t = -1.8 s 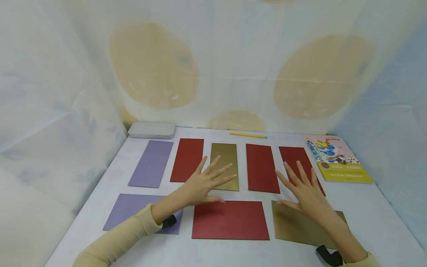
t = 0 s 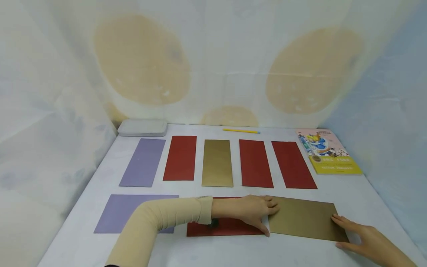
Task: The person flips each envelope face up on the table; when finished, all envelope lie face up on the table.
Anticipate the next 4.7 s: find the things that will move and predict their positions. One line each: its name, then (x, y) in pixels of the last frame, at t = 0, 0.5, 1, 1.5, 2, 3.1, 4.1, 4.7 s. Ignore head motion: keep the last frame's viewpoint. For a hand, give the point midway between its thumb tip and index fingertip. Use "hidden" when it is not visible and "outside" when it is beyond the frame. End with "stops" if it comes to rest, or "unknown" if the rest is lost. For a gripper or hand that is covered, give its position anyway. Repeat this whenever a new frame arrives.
gold envelope: (304, 219) (304, 219) (305, 218) (307, 215) (313, 216) (310, 206) (305, 206) (306, 217)
left hand: (276, 222) (276, 222) (278, 220) (280, 217) (284, 217) (288, 207) (277, 196) (274, 203)
right hand: (334, 231) (333, 232) (335, 231) (343, 226) (351, 216) (346, 198) (336, 196) (331, 204)

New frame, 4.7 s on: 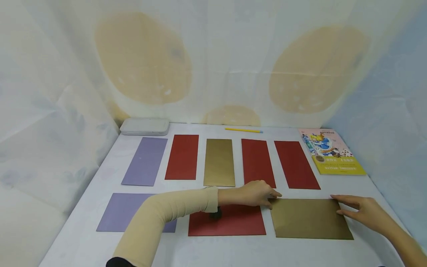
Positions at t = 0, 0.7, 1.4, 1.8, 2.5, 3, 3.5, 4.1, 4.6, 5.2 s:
left hand: (277, 203) (276, 217) (277, 213) (264, 205) (226, 205) (205, 211) (198, 223) (199, 221) (198, 219) (197, 212)
right hand: (334, 205) (330, 217) (331, 216) (323, 210) (292, 203) (261, 209) (249, 212) (248, 213) (249, 214) (252, 214)

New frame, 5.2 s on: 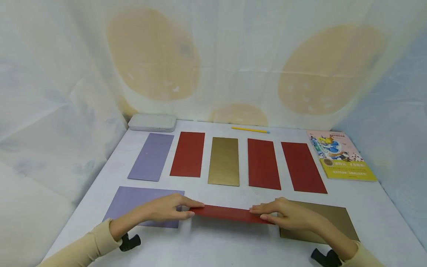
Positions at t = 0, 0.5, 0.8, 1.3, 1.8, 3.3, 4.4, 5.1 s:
red envelope: (228, 214) (226, 208) (226, 205) (228, 200) (229, 197) (229, 211) stops
left hand: (200, 210) (197, 208) (202, 200) (200, 194) (202, 189) (203, 198) (201, 206) (194, 206)
right hand: (256, 215) (259, 216) (258, 210) (257, 198) (258, 190) (258, 203) (259, 212) (252, 204)

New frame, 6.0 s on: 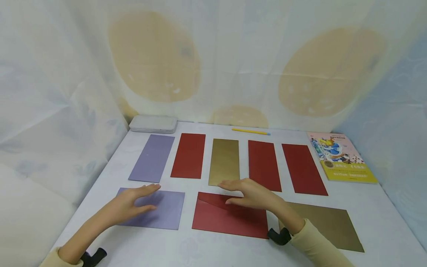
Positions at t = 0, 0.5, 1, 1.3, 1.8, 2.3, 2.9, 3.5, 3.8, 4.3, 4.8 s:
purple envelope: (146, 208) (146, 208) (146, 208) (146, 208) (146, 208) (144, 208) (140, 207) (142, 204) (143, 205) (145, 200) (146, 198)
left hand: (158, 198) (141, 204) (129, 209) (129, 212) (130, 213) (125, 214) (116, 208) (115, 204) (117, 199) (124, 191) (123, 190)
right hand: (223, 194) (202, 188) (181, 190) (173, 199) (174, 206) (173, 208) (170, 208) (169, 203) (170, 202) (175, 192) (177, 189)

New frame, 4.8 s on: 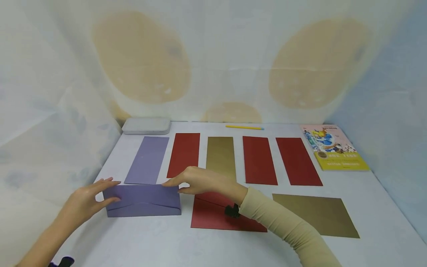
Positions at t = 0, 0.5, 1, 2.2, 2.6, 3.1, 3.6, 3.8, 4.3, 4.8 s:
purple envelope: (143, 200) (146, 205) (149, 209) stops
left hand: (119, 194) (126, 193) (132, 195) (134, 196) (130, 205) (128, 211) (128, 200) (129, 193) (132, 181) (135, 176)
right hand: (173, 189) (177, 193) (181, 196) (183, 197) (183, 201) (183, 206) (186, 195) (186, 186) (176, 172) (163, 171)

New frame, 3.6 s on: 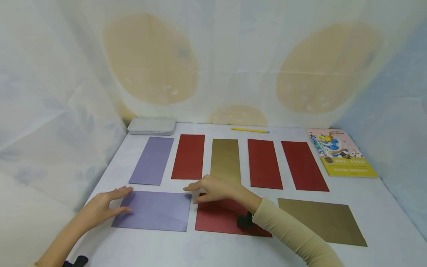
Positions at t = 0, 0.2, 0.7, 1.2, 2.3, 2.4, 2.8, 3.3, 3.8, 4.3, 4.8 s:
purple envelope: (152, 160) (152, 160) (152, 160) (152, 160) (152, 160) (153, 160) (153, 157) (157, 156) (158, 153) (158, 155) (156, 156)
left hand: (133, 200) (133, 193) (137, 181) (140, 176) (143, 177) (144, 177) (146, 176) (148, 175) (151, 175) (150, 169) (148, 169)
right hand: (190, 196) (191, 187) (180, 173) (167, 172) (162, 171) (162, 170) (160, 162) (161, 151) (159, 146) stops

